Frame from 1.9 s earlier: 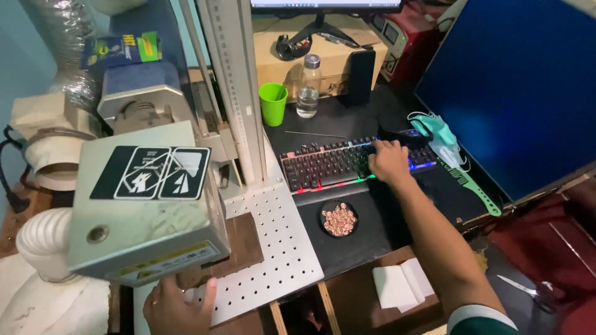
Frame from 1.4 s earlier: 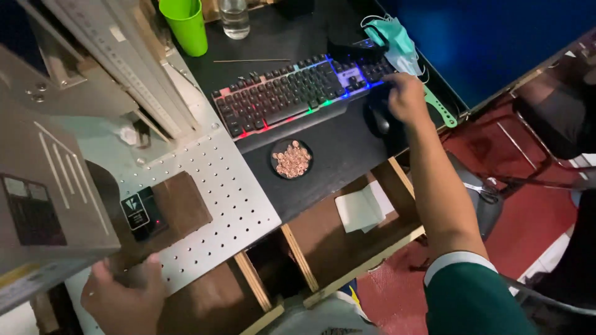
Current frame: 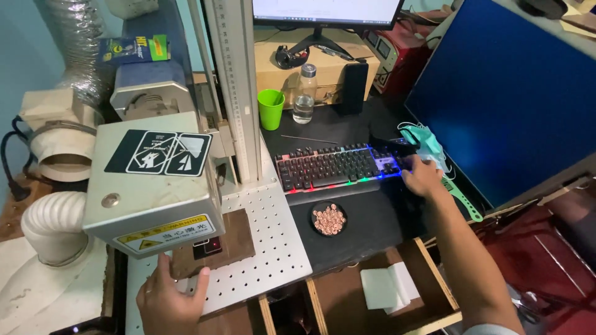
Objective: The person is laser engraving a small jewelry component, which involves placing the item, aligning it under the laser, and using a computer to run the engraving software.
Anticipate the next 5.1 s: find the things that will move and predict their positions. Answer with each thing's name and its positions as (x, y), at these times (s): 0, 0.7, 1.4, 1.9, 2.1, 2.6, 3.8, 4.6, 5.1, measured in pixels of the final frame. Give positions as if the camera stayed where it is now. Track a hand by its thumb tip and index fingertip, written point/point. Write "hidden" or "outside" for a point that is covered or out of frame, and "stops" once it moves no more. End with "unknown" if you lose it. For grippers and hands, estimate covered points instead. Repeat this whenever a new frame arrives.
right hand: (404, 172)/(407, 159) (399, 196)/(407, 183) stops

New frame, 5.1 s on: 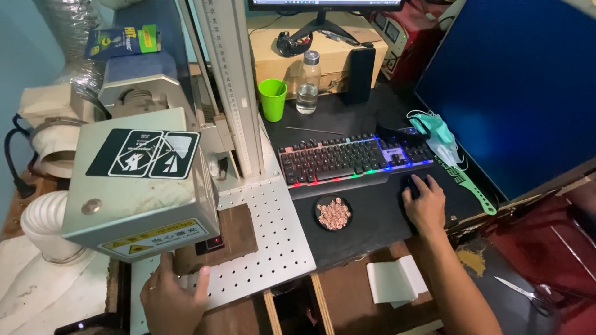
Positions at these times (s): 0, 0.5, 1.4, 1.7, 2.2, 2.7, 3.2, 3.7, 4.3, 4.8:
right hand: (408, 189)/(414, 176) (408, 190)/(414, 176) (409, 191)/(414, 178) (405, 192)/(420, 172) (367, 161)/(366, 142) (389, 174)/(399, 153) (406, 191)/(414, 176) (407, 188)/(413, 176) (405, 187)/(417, 175) (374, 165)/(371, 156)

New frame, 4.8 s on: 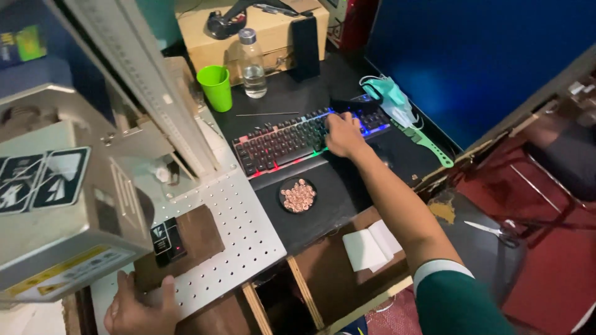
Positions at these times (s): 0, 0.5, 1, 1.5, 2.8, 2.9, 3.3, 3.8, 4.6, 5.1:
black computer mouse: (383, 160) (383, 160) (383, 160) (370, 159) (374, 157) stops
right hand: (333, 138)/(329, 129) (380, 129)/(367, 125) (359, 122)/(356, 122) (360, 162)/(370, 144) (370, 159)/(374, 146) (369, 160)/(374, 146) (370, 160)/(373, 147) (370, 160)/(373, 147) (324, 126)/(324, 113) (359, 121)/(360, 111)

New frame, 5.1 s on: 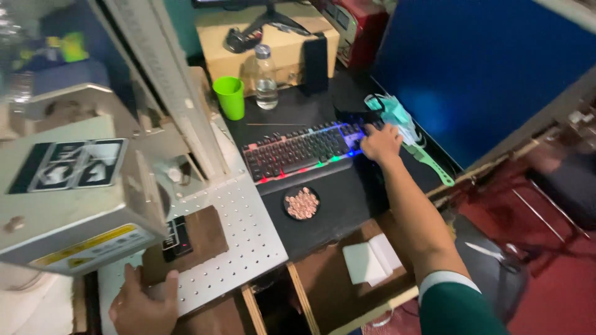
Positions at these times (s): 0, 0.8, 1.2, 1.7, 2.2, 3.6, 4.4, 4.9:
left hand: (175, 275)/(126, 264) (177, 274)/(131, 264) (176, 273)/(131, 264) (179, 273)/(131, 262) (196, 278)/(148, 254) (269, 261)/(253, 243) (310, 191)/(272, 169) (310, 181)/(274, 167)
right hand: (364, 135)/(366, 125) (373, 170)/(376, 156) (374, 168)/(379, 155) (374, 169)/(380, 154) (376, 168)/(384, 156) (376, 169)/(386, 156) stops

